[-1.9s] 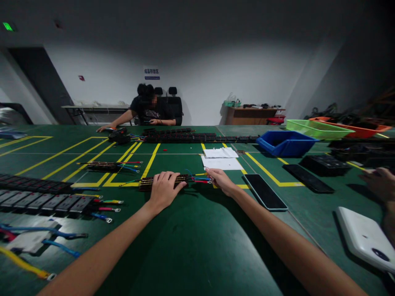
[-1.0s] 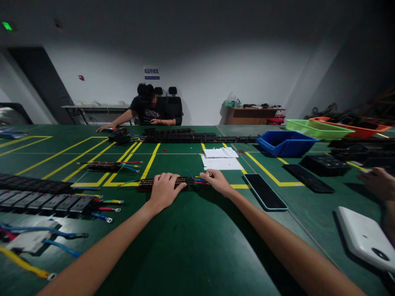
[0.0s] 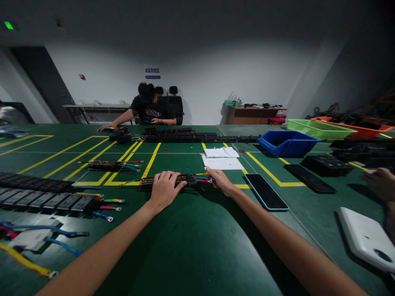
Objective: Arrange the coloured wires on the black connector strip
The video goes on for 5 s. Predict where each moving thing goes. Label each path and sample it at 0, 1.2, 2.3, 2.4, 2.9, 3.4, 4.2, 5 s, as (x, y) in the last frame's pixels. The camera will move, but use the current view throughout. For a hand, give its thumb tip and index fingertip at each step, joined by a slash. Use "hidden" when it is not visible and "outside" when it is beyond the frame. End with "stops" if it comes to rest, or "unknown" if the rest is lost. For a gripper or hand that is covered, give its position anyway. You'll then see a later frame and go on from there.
right hand: (206, 167)/(208, 179) (206, 167)/(208, 177) (201, 175)/(208, 180) (201, 175)/(208, 180) (205, 169)/(207, 177) (204, 170)/(211, 179) (205, 169)/(207, 179) (201, 175)/(209, 181)

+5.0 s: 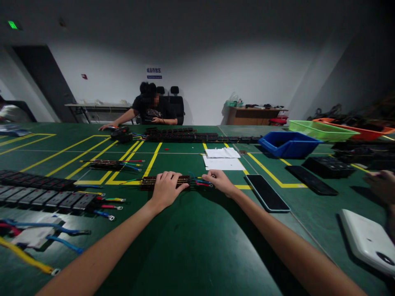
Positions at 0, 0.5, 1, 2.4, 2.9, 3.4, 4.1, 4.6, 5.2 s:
right hand: (202, 175)/(210, 181) (203, 173)/(209, 180) (208, 172)/(211, 180) (207, 168)/(209, 178) (208, 168)/(212, 179) (201, 175)/(210, 181) (205, 170)/(210, 180) (209, 168)/(209, 177) (208, 168)/(211, 179)

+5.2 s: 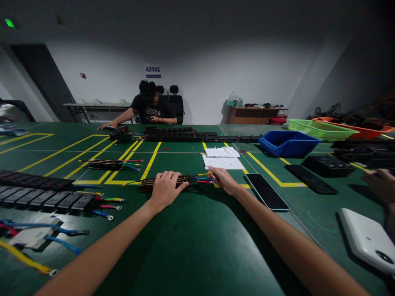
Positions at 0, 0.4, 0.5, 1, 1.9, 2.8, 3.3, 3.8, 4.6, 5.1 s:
right hand: (207, 167)/(210, 178) (201, 174)/(211, 180) (201, 175)/(210, 180) (206, 169)/(210, 179) (207, 170)/(209, 178) (204, 171)/(210, 180) (201, 176)/(210, 180) (206, 169)/(210, 179) (206, 170)/(211, 179) (201, 175)/(210, 179)

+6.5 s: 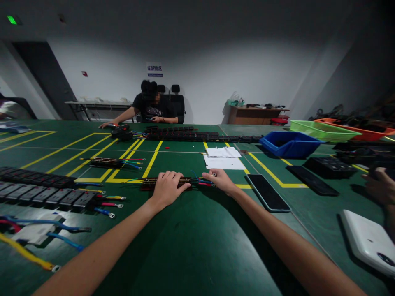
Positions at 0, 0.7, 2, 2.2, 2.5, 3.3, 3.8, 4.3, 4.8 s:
right hand: (202, 173)/(212, 179) (208, 167)/(210, 179) (203, 172)/(211, 179) (206, 168)/(211, 179) (208, 169)/(212, 178) (202, 176)/(211, 180) (207, 169)/(212, 178) (208, 170)/(212, 178) (202, 175)/(210, 182)

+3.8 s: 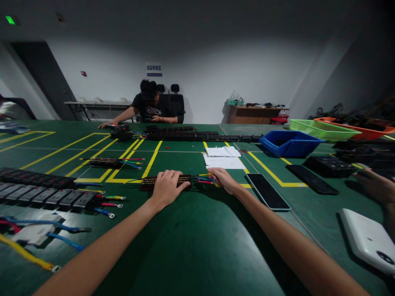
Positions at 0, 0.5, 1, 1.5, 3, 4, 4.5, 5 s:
black connector strip with coloured wires: (178, 181) (179, 180) (178, 183) (178, 181) (178, 183) (175, 184) (178, 193) (177, 203)
left hand: (190, 182)/(183, 176) (190, 182)/(182, 175) (190, 183)/(182, 180) (189, 181)/(182, 176) (190, 183)/(182, 177) (189, 184)/(181, 179) (194, 194)/(185, 190) (194, 205)/(184, 198)
right hand: (207, 168)/(211, 178) (208, 169)/(211, 178) (202, 175)/(210, 181) (207, 167)/(211, 178) (203, 173)/(212, 180) (202, 174)/(210, 182) (214, 179)/(218, 188) (215, 188)/(220, 193)

